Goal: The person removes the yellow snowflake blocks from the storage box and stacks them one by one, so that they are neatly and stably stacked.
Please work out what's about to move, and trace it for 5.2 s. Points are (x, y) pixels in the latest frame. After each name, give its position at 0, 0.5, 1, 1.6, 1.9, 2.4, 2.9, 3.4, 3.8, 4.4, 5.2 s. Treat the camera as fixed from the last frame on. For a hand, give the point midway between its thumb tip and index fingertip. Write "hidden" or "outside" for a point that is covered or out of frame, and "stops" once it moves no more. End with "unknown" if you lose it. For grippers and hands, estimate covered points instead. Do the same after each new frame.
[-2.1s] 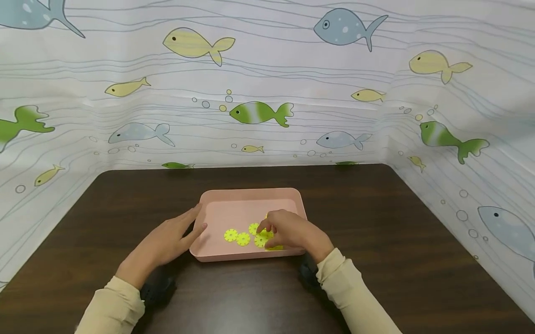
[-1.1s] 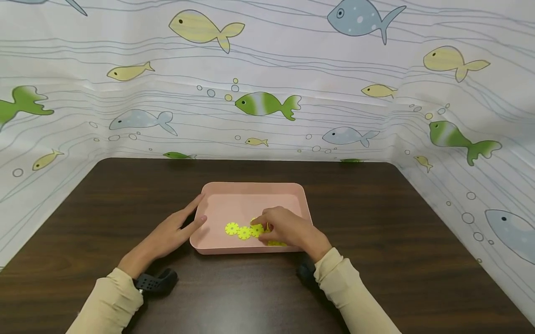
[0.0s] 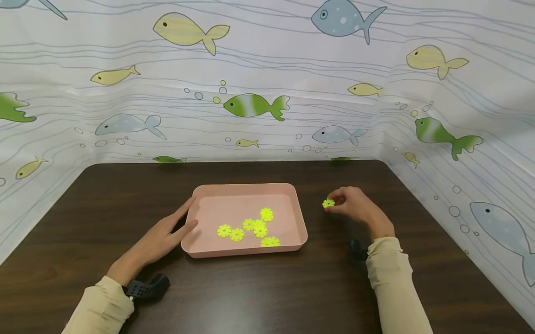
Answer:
yellow snowflake block: (237, 235) (237, 235) (237, 235) (237, 235) (237, 235) (237, 235) (236, 230) (244, 216) (309, 193) (329, 209) (327, 211)
right hand: (324, 207) (323, 213) (325, 214) (301, 194) (262, 201) (227, 238) (227, 236) (238, 223) (304, 198) (325, 211) (324, 214)

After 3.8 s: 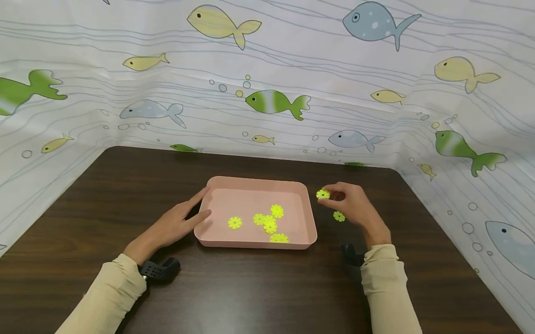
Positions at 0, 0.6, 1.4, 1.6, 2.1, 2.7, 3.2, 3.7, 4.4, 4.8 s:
yellow snowflake block: (323, 195) (341, 212) (340, 214) stops
yellow snowflake block: (235, 223) (235, 223) (235, 223) (235, 223) (235, 223) (235, 223) (235, 223) (232, 223) (276, 195) (320, 191)
right hand: (318, 199) (337, 214) (335, 217) (336, 217) (333, 207) (237, 205) (227, 227) (226, 226) (270, 200) (316, 195)

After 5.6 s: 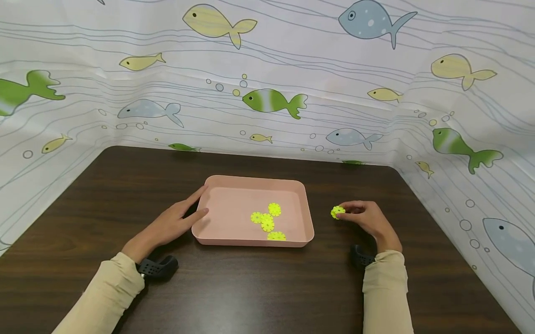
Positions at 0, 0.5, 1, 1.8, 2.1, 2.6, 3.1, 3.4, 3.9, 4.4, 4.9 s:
yellow snowflake block: (274, 210) (274, 210) (274, 210) (274, 210) (274, 210) (274, 208) (276, 206) (287, 195) (317, 195) (340, 208) (338, 210)
right hand: (336, 213) (335, 215) (338, 207) (279, 191) (270, 200) (267, 212) (268, 209) (281, 198) (311, 198) (335, 210) (335, 212)

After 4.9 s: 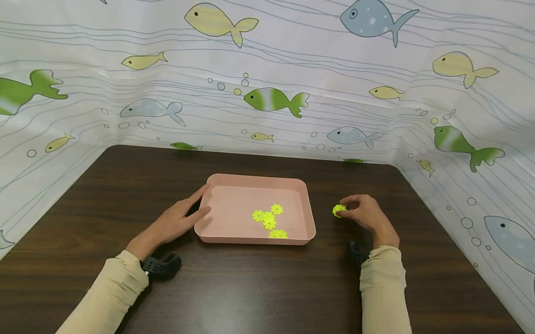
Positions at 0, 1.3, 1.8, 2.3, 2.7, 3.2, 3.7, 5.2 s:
yellow snowflake block: (258, 215) (258, 215) (258, 215) (258, 215) (258, 216) (255, 214) (254, 213) (340, 206)
right hand: (336, 210) (329, 196) (292, 191) (261, 204) (252, 217) (249, 218) (249, 217) (337, 209)

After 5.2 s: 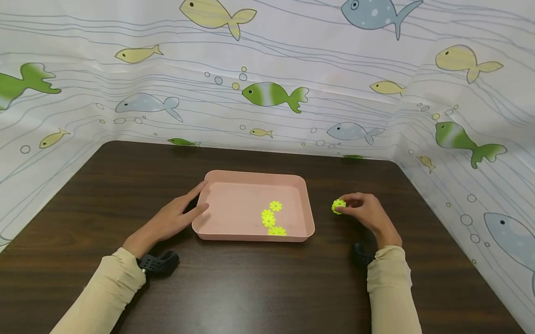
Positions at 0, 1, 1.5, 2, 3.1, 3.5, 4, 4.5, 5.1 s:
yellow snowflake block: (275, 206) (275, 206) (275, 206) (275, 206) (273, 203) (273, 198) (321, 188) (341, 203) (338, 205)
right hand: (336, 206) (336, 208) (311, 191) (268, 200) (266, 208) (268, 203) (317, 191) (338, 205) (336, 207)

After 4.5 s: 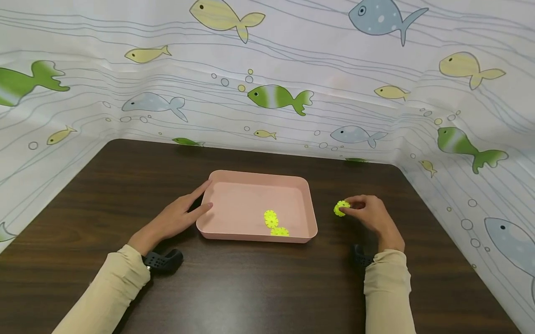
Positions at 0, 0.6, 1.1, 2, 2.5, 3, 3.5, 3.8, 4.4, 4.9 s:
yellow snowflake block: (272, 222) (272, 222) (272, 222) (272, 222) (272, 222) (271, 221) (269, 220) (269, 220) (268, 215) (269, 209)
right hand: (341, 207) (339, 209) (338, 210) (294, 190) (264, 214) (255, 218) (259, 220) (262, 224) (262, 220) (263, 216)

